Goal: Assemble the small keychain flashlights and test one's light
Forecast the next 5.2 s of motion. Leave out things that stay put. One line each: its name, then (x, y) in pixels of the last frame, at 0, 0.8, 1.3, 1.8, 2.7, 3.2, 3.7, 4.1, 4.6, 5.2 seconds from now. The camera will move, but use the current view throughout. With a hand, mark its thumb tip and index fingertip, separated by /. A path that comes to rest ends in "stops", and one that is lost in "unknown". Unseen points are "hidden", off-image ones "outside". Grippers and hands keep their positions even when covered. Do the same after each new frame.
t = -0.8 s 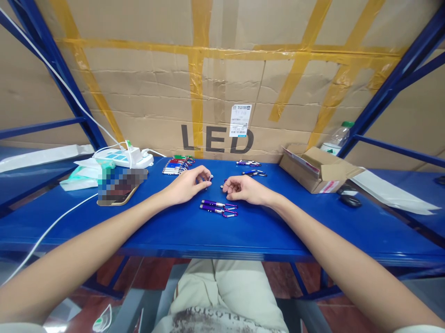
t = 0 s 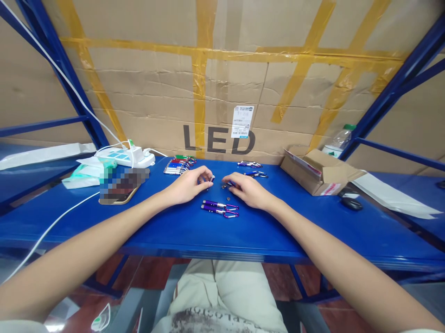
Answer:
purple flashlight body: (209, 179) (210, 179) (210, 179) (211, 179) (212, 182) (213, 184) (215, 186) (216, 188) stops
silver button battery: (229, 198) (229, 198) (229, 198) (229, 198) (228, 198) (228, 197) (228, 188) (223, 186) stops
left hand: (214, 183)/(212, 180) (214, 183)/(212, 181) (215, 184)/(212, 181) (215, 184)/(212, 181) (217, 187)/(214, 182) (218, 190)/(215, 185) (219, 193)/(217, 188) (220, 194)/(219, 190) stops
right hand: (231, 188)/(221, 183) (230, 189)/(225, 187) (228, 194)/(227, 189) (230, 191)/(228, 190) (231, 199)/(224, 192) (230, 199)/(224, 193) (229, 190)/(226, 179) (225, 187)/(224, 175) stops

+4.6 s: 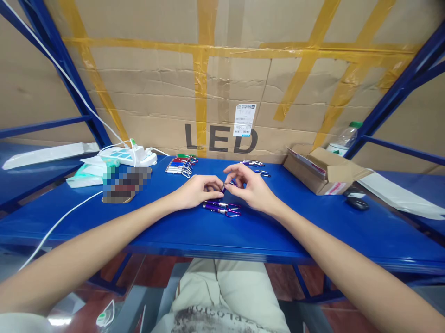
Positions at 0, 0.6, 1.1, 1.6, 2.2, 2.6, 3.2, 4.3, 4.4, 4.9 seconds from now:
purple flashlight body: (220, 189) (219, 189) (218, 186) (217, 185) (219, 186) (219, 187) (219, 186) (216, 180) (216, 180) (217, 184)
silver button battery: hidden hidden hidden (231, 191) (229, 181) (226, 183) (225, 184) hidden hidden hidden
left hand: (224, 196)/(223, 192) (225, 195)/(223, 192) (222, 190)/(224, 187) (221, 188)/(223, 185) (221, 190)/(223, 186) (222, 191)/(223, 187) (222, 190)/(222, 187) (218, 185)/(218, 181) stops
right hand: (227, 186)/(225, 174) (227, 186)/(224, 175) (232, 182)/(227, 175) (234, 191)/(229, 186) (232, 183)/(228, 175) (229, 183)/(226, 177) (228, 183)/(225, 179) (230, 190)/(225, 191) (230, 191)/(224, 190) (231, 184)/(225, 179)

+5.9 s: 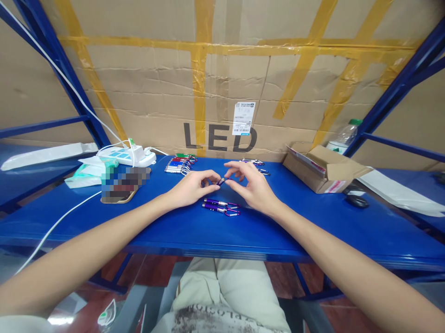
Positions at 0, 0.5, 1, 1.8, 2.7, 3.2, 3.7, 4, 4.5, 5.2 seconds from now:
right hand: (229, 180)/(222, 167) (231, 182)/(219, 173) (241, 186)/(238, 187) (231, 181)/(228, 180) (229, 182)/(228, 183) (229, 183)/(229, 184) (229, 184)/(229, 185) (228, 185)/(229, 185) (226, 186)/(231, 184) (228, 186)/(231, 188)

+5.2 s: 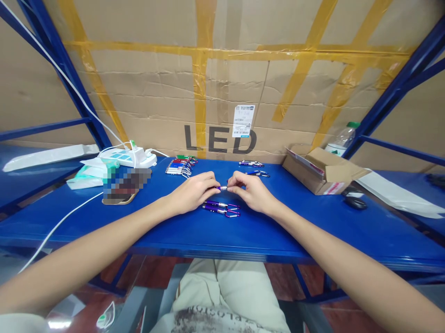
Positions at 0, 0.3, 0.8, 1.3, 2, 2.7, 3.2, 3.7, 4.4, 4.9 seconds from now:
purple flashlight body: (220, 189) (219, 187) (220, 189) (220, 189) (220, 185) (219, 185) (219, 184) (220, 184) (218, 184) (217, 179)
left hand: (220, 189)/(220, 191) (220, 189)/(218, 189) (220, 190)/(220, 193) (220, 190)/(216, 189) (220, 187)/(221, 186) (219, 188)/(217, 185) (220, 187)/(216, 184) (221, 185)/(220, 186) (220, 186)/(218, 185) (217, 180)/(220, 179)

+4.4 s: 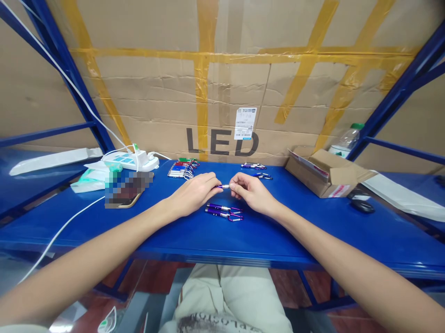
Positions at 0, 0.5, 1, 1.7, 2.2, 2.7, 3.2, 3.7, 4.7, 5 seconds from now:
left hand: (223, 189)/(221, 188) (220, 183)/(222, 182) (220, 183)/(223, 182) (218, 181)/(221, 181) (219, 183)/(221, 181) (220, 185)/(221, 184) (220, 187)/(223, 186) (222, 190)/(227, 190) (221, 184)/(223, 184) (219, 183)/(221, 183)
right hand: (227, 184)/(231, 188) (234, 186)/(233, 186) (237, 184)/(237, 188) (236, 188)/(235, 191) (234, 190)/(235, 192) (231, 191)/(230, 184) (231, 190)/(227, 183) (231, 188)/(226, 186) stops

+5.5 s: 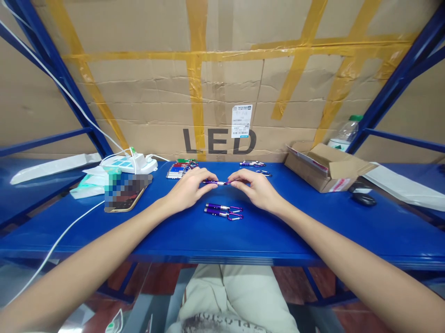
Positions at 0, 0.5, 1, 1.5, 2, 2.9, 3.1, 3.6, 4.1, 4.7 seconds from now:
purple flashlight body: (213, 182) (213, 185) (216, 193) (221, 195) (221, 194) (230, 184) (228, 187) (228, 187) (227, 188) (228, 193)
purple end cap with carabiner: (229, 183) (229, 186) (231, 194) (235, 195) hidden hidden hidden hidden hidden hidden
left hand: (218, 184)/(217, 182) (217, 186)/(214, 185) (217, 194)/(217, 192) (216, 197)/(216, 196) (217, 194)/(216, 196) (201, 156)/(210, 167) (189, 148)/(210, 164) (185, 146)/(211, 158) (185, 146)/(211, 158) (192, 150)/(211, 162)
right hand: (232, 182)/(229, 185) (230, 189)/(236, 190) (232, 193)/(228, 191) (239, 196)/(233, 197) (224, 199)/(215, 192) (228, 188)/(225, 188) (227, 186)/(224, 191) (227, 188)/(224, 190) (227, 191)/(223, 192) (228, 195)/(223, 195)

